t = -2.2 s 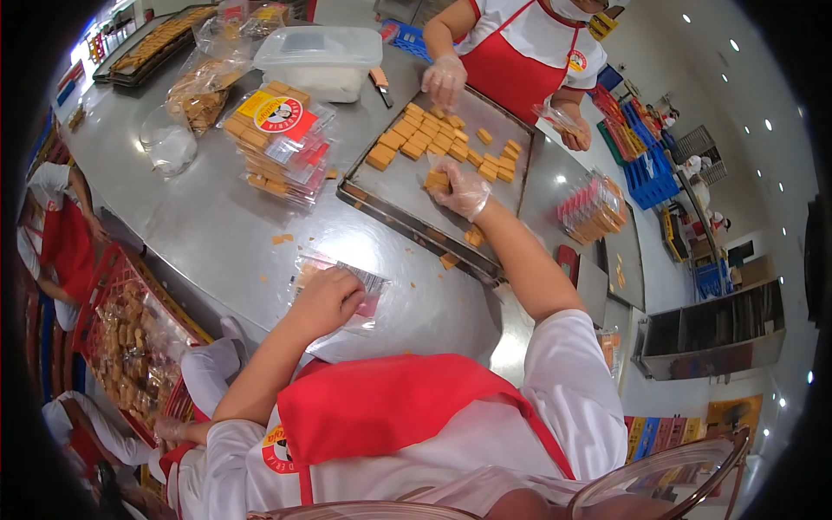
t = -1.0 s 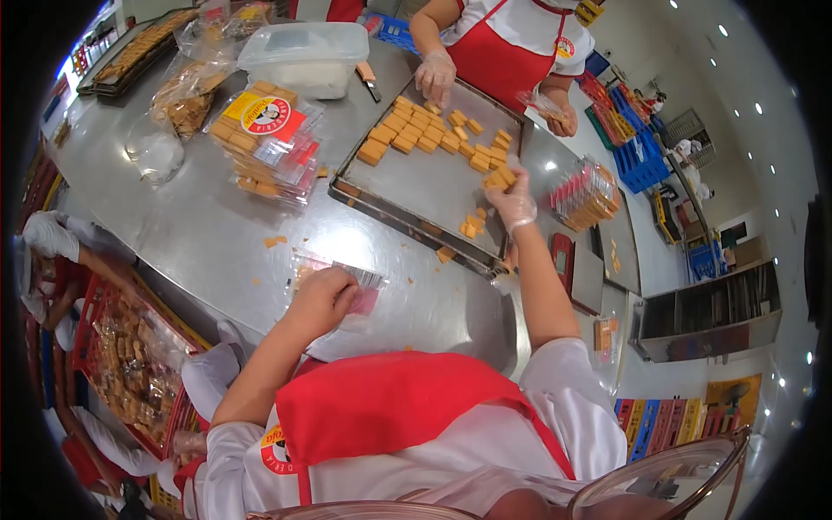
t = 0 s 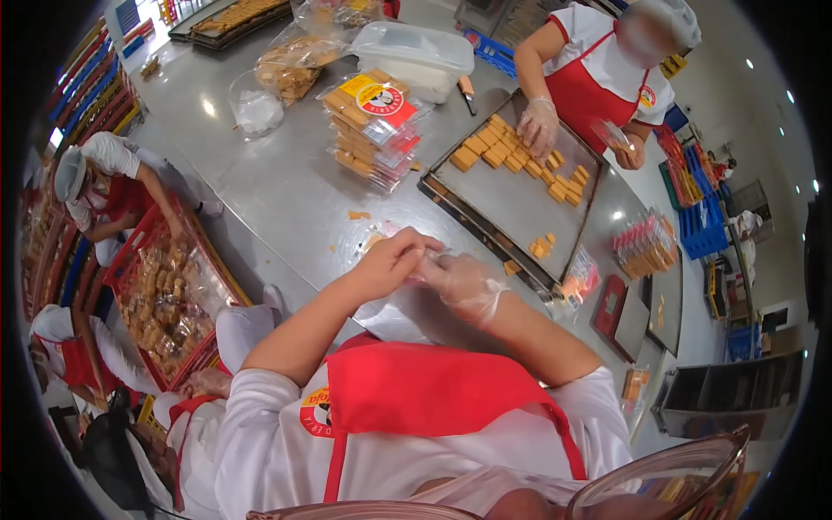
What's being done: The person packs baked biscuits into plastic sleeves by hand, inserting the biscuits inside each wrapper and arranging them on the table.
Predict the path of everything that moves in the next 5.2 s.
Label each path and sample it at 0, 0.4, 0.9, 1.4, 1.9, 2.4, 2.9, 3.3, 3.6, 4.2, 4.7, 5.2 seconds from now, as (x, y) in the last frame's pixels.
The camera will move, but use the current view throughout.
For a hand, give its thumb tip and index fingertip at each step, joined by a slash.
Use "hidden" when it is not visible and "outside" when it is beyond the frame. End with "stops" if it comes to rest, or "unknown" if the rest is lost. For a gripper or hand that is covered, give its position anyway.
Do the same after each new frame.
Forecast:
clear printed plastic sleeve: (397, 255) (426, 270) (417, 224) (426, 237) (442, 276) (448, 275) (425, 267) (419, 249) (419, 255) (426, 260) (424, 256) (416, 241)
stack of golden biscuits: (496, 209) (453, 208) (392, 207) (396, 226) (403, 285) (414, 285) (393, 269) (388, 259) (389, 260) (394, 262) (392, 261) (385, 254)
left hand: (419, 252)/(418, 255) (447, 249)/(444, 251) (390, 224)/(410, 208) (410, 239)/(428, 219) (411, 285)/(418, 270) (415, 276)/(423, 269) (402, 263)/(406, 255) (393, 248)/(398, 239) (394, 251)/(397, 243) (400, 256)/(404, 249) (397, 253)/(401, 243) (390, 244)/(397, 235)
right hand: (429, 291)/(420, 272) (413, 269)/(399, 259) (403, 256)/(401, 207) (416, 231)/(410, 198) (433, 294)/(422, 266) (432, 288)/(418, 267) (436, 280)/(426, 261) (486, 172)/(474, 155) (493, 182)/(494, 178) (480, 146)/(491, 133) (466, 169)/(478, 147) (478, 162)/(494, 145)

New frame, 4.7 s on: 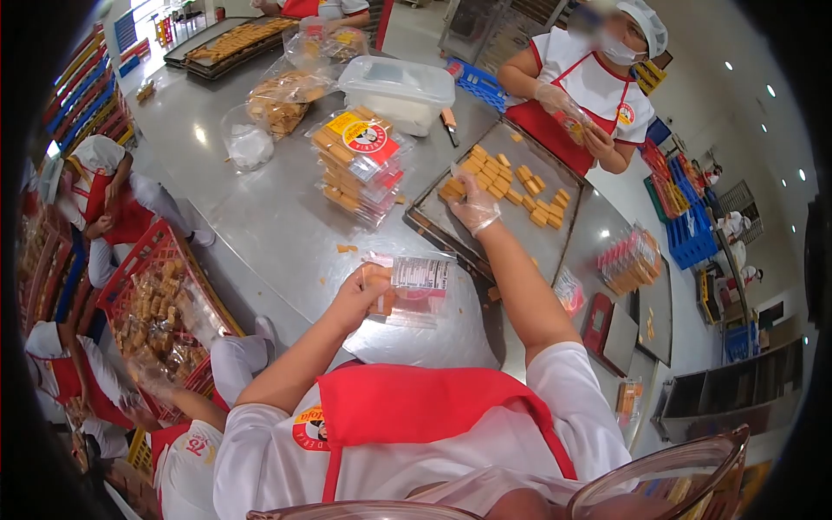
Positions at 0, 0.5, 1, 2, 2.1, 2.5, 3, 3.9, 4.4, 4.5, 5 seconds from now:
clear printed plastic sleeve: (410, 286) (402, 272) (401, 271) (395, 282) (396, 277) (409, 282) (428, 312) (420, 309) stops
stack of golden biscuits: (380, 291) (372, 285) (373, 284) (368, 295) (368, 293) (380, 297) (393, 311) (391, 320) stops
stack of golden biscuits: (452, 190) (467, 182) (468, 173) (448, 264) (448, 263) (453, 266) (423, 305) (394, 290) (390, 286) stops
left hand: (384, 284)/(387, 274) (377, 275)/(383, 266) (376, 274)/(381, 266) (354, 279)/(370, 273) (360, 280)/(371, 274) (377, 287)/(384, 282) (401, 322)/(402, 302) (403, 307)/(408, 288) (403, 310)/(396, 281) (403, 307)/(398, 283) (392, 293)/(395, 281)
right hand: (448, 201)/(460, 178) (460, 193)/(474, 176) (460, 191)/(476, 172) (448, 281)/(453, 250) (446, 281)/(450, 251) (455, 286)/(452, 260) (457, 310)/(429, 294) (428, 321)/(420, 290) (414, 329)/(411, 301) (416, 331)/(413, 302) (425, 321)/(414, 297)

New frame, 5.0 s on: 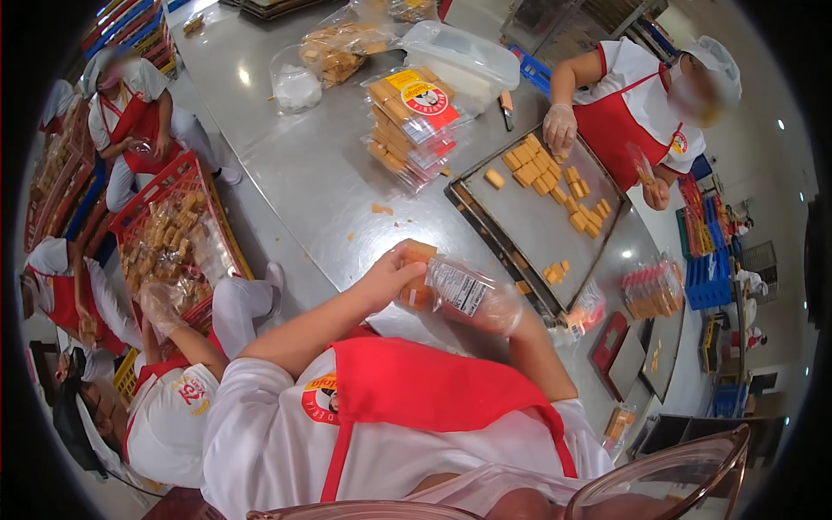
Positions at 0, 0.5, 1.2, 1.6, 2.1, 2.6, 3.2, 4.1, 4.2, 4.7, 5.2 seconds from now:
clear printed plastic sleeve: (449, 286) (439, 280) (436, 263) (431, 276) (424, 261) (422, 259) (439, 302) (454, 310) (453, 306) (457, 313) (452, 299)
stack of golden biscuits: (415, 292) (411, 291) (412, 279) (407, 287) (402, 276) (402, 273) hidden hidden hidden hidden hidden
stack of golden biscuits: (419, 255) (411, 250) (399, 239) (391, 251) (382, 242) (385, 241) (409, 285) (428, 290) (428, 282) (435, 290) (435, 270)
single golden biscuit: hidden hidden (476, 264) (497, 266) (475, 269) (478, 269) (466, 282) (448, 301) (449, 291) hidden hidden
left hand: (422, 265)/(428, 253) (417, 262)/(421, 254) (407, 250)/(408, 238) (398, 264)/(400, 248) (391, 258)/(395, 240) (394, 256)/(398, 240) (413, 298)/(420, 283) (436, 315)/(442, 287) (441, 312)/(444, 285) (443, 313)/(448, 287) (434, 288)/(428, 273)
right hand: (452, 301)/(445, 274) (491, 180)/(499, 178) (486, 267)/(487, 261) (499, 274)/(502, 260) (490, 273)/(490, 264) (489, 278)/(492, 271) (461, 308)/(444, 298) (453, 302)/(440, 296) (451, 303)/(440, 297) (456, 310)/(442, 305) (455, 284)/(440, 282)

